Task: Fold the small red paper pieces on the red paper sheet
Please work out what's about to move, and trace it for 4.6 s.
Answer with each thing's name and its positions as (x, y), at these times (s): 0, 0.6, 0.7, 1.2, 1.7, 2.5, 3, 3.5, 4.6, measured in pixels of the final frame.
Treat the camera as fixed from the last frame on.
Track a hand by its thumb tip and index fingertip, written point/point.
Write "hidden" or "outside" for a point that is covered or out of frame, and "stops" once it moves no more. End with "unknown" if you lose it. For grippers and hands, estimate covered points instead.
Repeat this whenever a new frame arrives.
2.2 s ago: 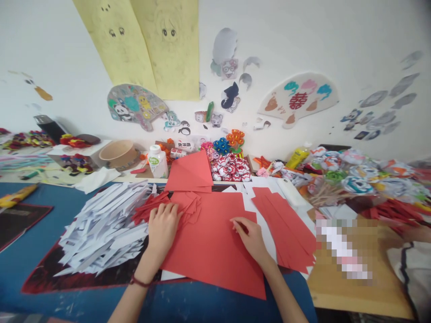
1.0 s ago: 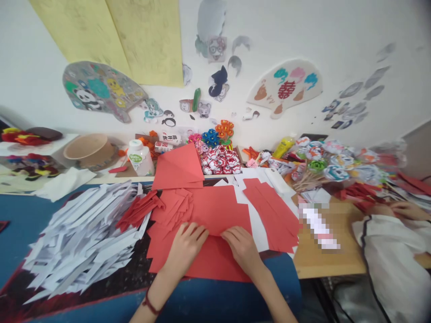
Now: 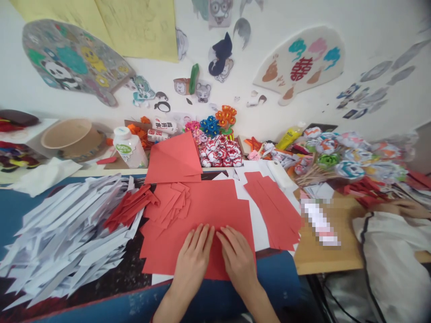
small red paper piece: (215, 231) (214, 231) (214, 231) (214, 230) (214, 231) (209, 231) (209, 230) (217, 232) (224, 203)
left hand: (203, 246)/(213, 229) (202, 249)/(213, 231) (202, 248)/(213, 231) (203, 248)/(213, 231) (202, 250)/(214, 232) (194, 251)/(202, 233) (191, 252)/(202, 232) (196, 248)/(205, 232) (224, 216)/(223, 212)
right hand: (228, 244)/(217, 232) (226, 247)/(218, 229) (226, 247)/(218, 229) (227, 246)/(218, 228) (227, 247)/(216, 229) (222, 242)/(215, 231) (222, 240)/(214, 230) (241, 239)/(231, 230) (224, 210)/(219, 206)

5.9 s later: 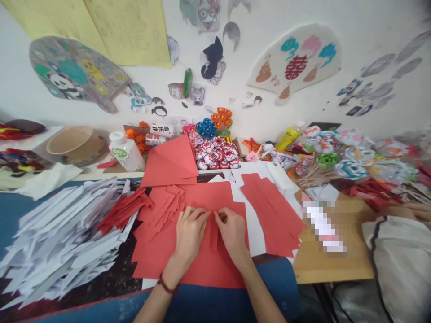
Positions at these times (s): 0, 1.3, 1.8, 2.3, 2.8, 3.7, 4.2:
left hand: (206, 217)/(211, 213) (205, 224)/(212, 214) (196, 229)/(208, 212) (196, 229)/(208, 213) (197, 229)/(209, 214) (198, 228)/(212, 211) (205, 218)/(203, 216)
right hand: (218, 212)/(217, 218) (217, 213)/(218, 219) (220, 214)/(214, 214) (217, 218)/(212, 216) (217, 223)/(211, 215) (223, 232)/(211, 219) (215, 213)/(212, 208)

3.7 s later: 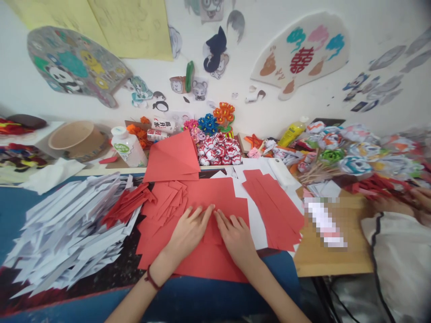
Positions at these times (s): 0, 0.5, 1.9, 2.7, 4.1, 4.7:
left hand: (200, 222)/(215, 206) (208, 212)/(205, 210) (210, 204)/(209, 207) (211, 210)/(215, 204) (199, 222)/(213, 215) (202, 225)/(214, 213)
right hand: (226, 226)/(214, 214) (218, 208)/(214, 203) (219, 205)/(219, 208) (223, 207)/(216, 202) (226, 214)/(215, 206) (228, 222)/(215, 211)

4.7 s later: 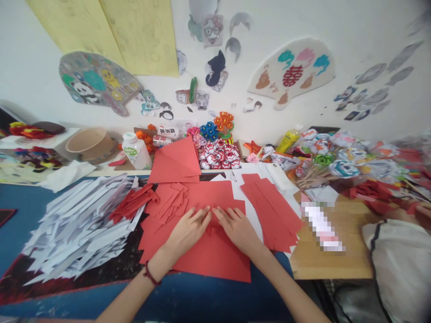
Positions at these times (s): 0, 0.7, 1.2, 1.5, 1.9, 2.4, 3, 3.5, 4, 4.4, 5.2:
left hand: (201, 223)/(212, 213) (205, 213)/(207, 210) (209, 218)/(205, 217) (210, 214)/(207, 218) (209, 213)/(208, 211) (210, 211)/(209, 213) (209, 210)/(215, 211) (205, 217)/(213, 214) (201, 221)/(212, 215) (201, 225)/(208, 221) (206, 217)/(205, 221)
right hand: (226, 221)/(214, 210) (219, 213)/(221, 211) (222, 212)/(224, 213) (223, 212)/(224, 213) (222, 215)/(223, 215) (224, 214)/(223, 212) (224, 212)/(221, 212) (227, 217)/(221, 216) (230, 220)/(222, 218) (230, 223)/(223, 216) (225, 217)/(226, 220)

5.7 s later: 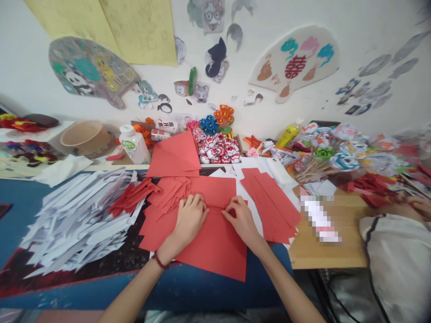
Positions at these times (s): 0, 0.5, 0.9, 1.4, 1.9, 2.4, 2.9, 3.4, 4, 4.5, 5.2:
small red paper piece: (215, 206) (217, 207) (214, 206) (217, 208) (216, 208) (218, 207) (217, 211) (213, 220) (132, 195) hidden hidden
small red paper piece: hidden hidden hidden hidden hidden hidden hidden hidden hidden (164, 188) (213, 214)
large red paper sheet: (209, 227) (209, 227) (209, 227) (209, 227) (209, 227) (209, 227) (209, 227) (209, 227) (209, 227) (205, 221) (203, 220)
left hand: (207, 207)/(204, 209) (207, 213)/(220, 211) (193, 217)/(206, 211) (209, 214)/(216, 207) (213, 208)/(212, 207) (209, 213)/(207, 215) (206, 216)/(208, 216) (205, 224)/(205, 226) (146, 206)/(148, 197) (170, 189)/(166, 191) (207, 225)/(213, 219)
right hand: (225, 210)/(227, 213) (228, 209)/(230, 211) (228, 209)/(228, 207) (225, 212)/(220, 209) (222, 209)/(222, 207) (226, 208)/(227, 213) (225, 214)/(226, 212) (223, 218)/(218, 223) (223, 210)/(217, 205) (220, 213)/(216, 197) (218, 217)/(214, 213)

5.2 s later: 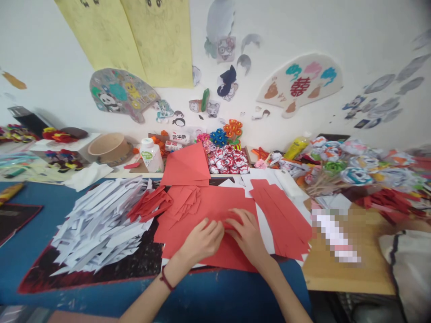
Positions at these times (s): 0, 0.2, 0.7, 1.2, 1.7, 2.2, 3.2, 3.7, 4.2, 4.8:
small red paper piece: (224, 223) (225, 227) (221, 224) (221, 222) (222, 226) (222, 226) (214, 227) (216, 229) (225, 226) (228, 208)
left hand: (218, 234)/(224, 228) (216, 236)/(220, 231) (212, 226)/(212, 228) (212, 241)/(220, 228) (211, 241)/(220, 227) (211, 240)/(220, 226) (198, 234)/(206, 226) (197, 235)/(205, 227) (215, 228)/(216, 223) (226, 216)/(225, 214)
right hand: (229, 226)/(225, 222) (234, 232)/(230, 233) (231, 224)/(229, 227) (232, 222)/(229, 221) (233, 242)/(224, 227) (235, 243)/(225, 227) (229, 241)/(220, 226) (234, 236)/(226, 229) (247, 233)/(235, 228) (226, 213)/(223, 208)

